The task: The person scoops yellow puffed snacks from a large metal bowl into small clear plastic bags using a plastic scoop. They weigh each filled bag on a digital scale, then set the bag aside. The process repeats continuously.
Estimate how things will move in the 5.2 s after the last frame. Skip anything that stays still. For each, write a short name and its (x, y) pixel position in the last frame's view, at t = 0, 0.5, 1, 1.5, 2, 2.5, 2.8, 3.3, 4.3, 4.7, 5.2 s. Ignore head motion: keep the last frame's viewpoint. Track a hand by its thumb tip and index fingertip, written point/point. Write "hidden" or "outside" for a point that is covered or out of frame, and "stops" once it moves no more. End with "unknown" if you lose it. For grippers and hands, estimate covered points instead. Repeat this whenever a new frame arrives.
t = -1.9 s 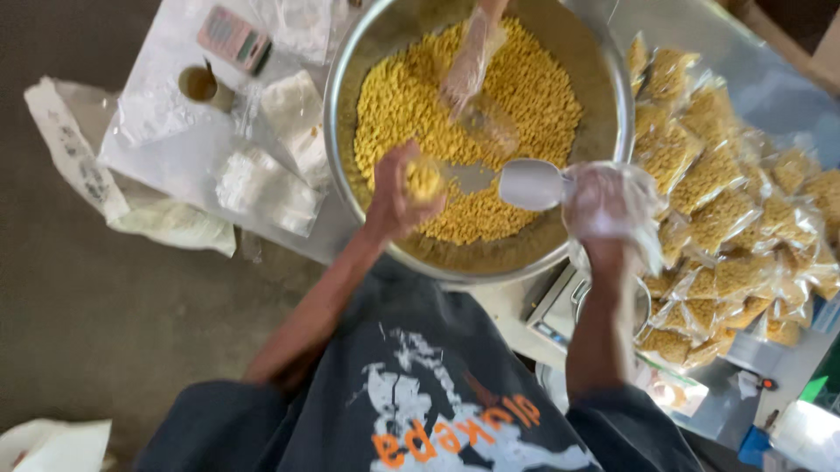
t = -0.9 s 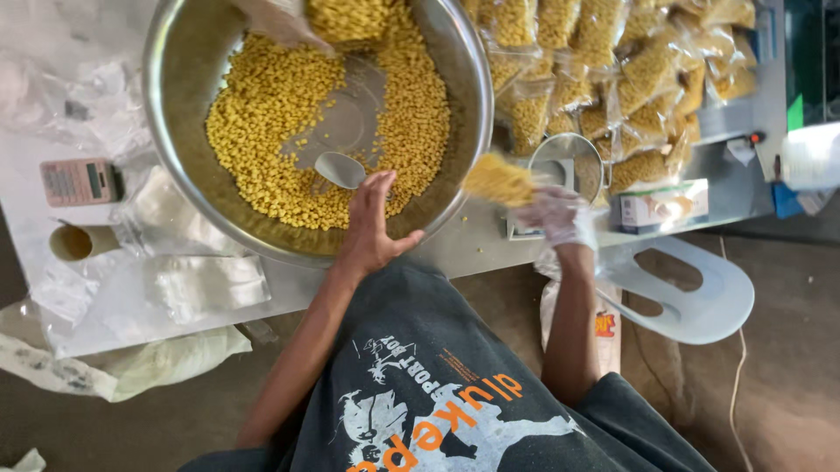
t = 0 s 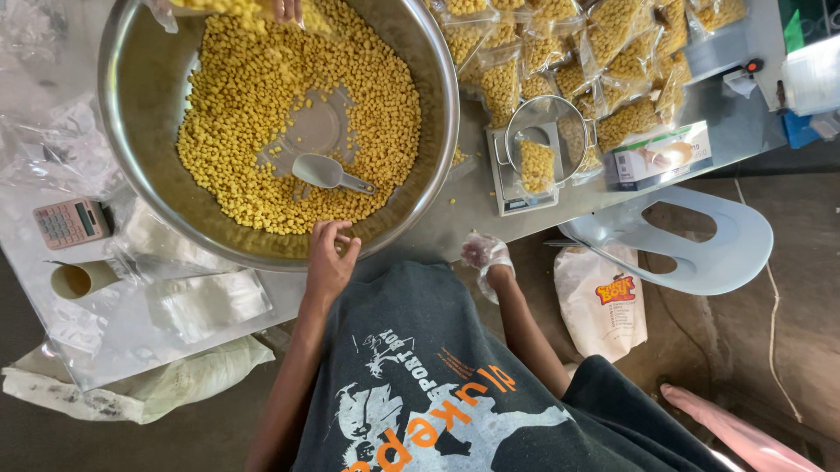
gray plastic scoop: (324, 173) (324, 173) (324, 173) (324, 173) (324, 173) (324, 173) (320, 170) (275, 191) (162, 221) (153, 231) (53, 295)
clear bag of yellow snacks: (534, 164) (534, 164) (534, 164) (531, 164) (422, 163) (276, 234) (236, 250) (214, 250) (277, 203) (281, 202) (265, 204)
left hand: (358, 239)/(350, 224) (350, 241)/(345, 231) (353, 244)/(348, 236) (344, 248)/(337, 241) (401, 247)/(357, 171) (316, 240)/(269, 208) (281, 253)/(221, 229) (261, 255)/(205, 231) (314, 217)/(260, 175) (321, 217)/(263, 173) (314, 204)/(240, 181)
right hand: (472, 235)/(471, 234) (478, 227)/(477, 221) (472, 224)/(466, 223) (540, 188)/(532, 184) (465, 165)/(456, 163) (352, 172)/(345, 161) (339, 178)/(346, 170) (304, 182)/(306, 179) (348, 159)/(314, 138) (366, 165)/(345, 133) (356, 185)/(357, 157)

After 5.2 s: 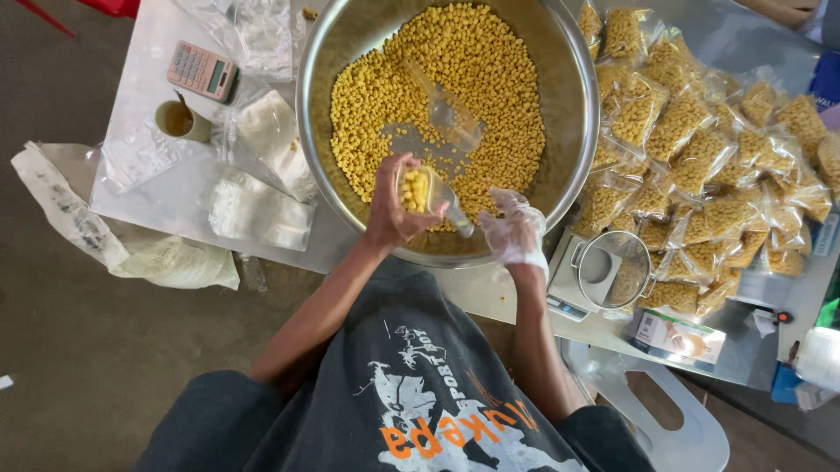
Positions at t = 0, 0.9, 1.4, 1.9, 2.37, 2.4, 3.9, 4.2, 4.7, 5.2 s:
clear bag of yellow snacks: (416, 190) (458, 212) (469, 219) (459, 227) (463, 228) (466, 231) (474, 260) stops
left hand: (444, 211)/(408, 160) (473, 231)/(462, 183) (482, 249)/(475, 200) (481, 253)/(475, 204) (484, 270)/(478, 197) (480, 266)/(475, 187) (479, 267)/(477, 249) (476, 265)/(479, 249) (483, 269)/(486, 260) (481, 255)/(486, 248)
right hand: (480, 215)/(493, 194) (495, 228)/(515, 204) (520, 249)/(536, 235) (499, 260)/(487, 251) (497, 235)/(505, 224) (499, 238)/(508, 227) (490, 256)/(499, 244) (494, 257)/(502, 246) (491, 261)/(499, 250) (493, 253)/(498, 242)

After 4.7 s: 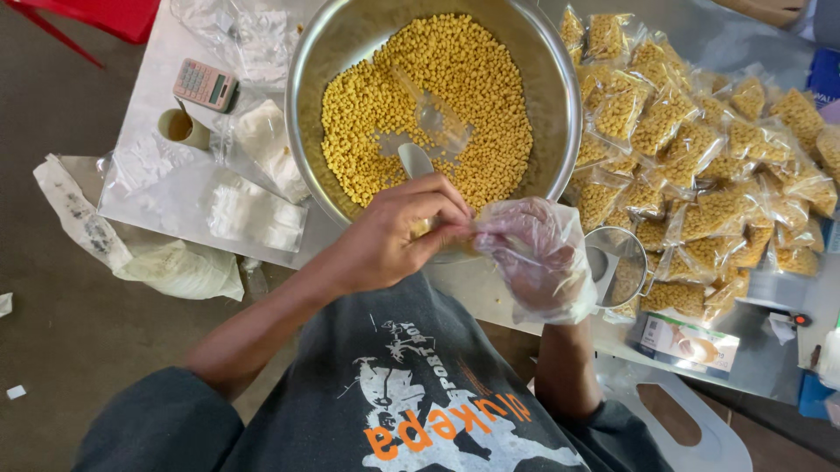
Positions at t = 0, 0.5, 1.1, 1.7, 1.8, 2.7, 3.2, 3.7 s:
clear bag of yellow snacks: (459, 237) (460, 237) (444, 236) (589, 150) (640, 115) hidden hidden hidden
empty clear plastic bag: hidden hidden hidden hidden hidden (257, 228) (338, 237) (385, 235)
left hand: (469, 242)/(472, 233) (468, 232)/(473, 225) (457, 215)/(453, 211) (376, 194)/(372, 182) (347, 199)/(340, 190) (299, 230)/(272, 230) (349, 240)/(334, 238) (364, 228)/(367, 223)
right hand: (479, 239)/(485, 227) (481, 233)/(484, 220) (460, 222)/(463, 218) (603, 178)/(606, 175) (640, 168)/(638, 163) (546, 218)/(544, 217) (388, 221)/(384, 207) (410, 232)/(405, 227)

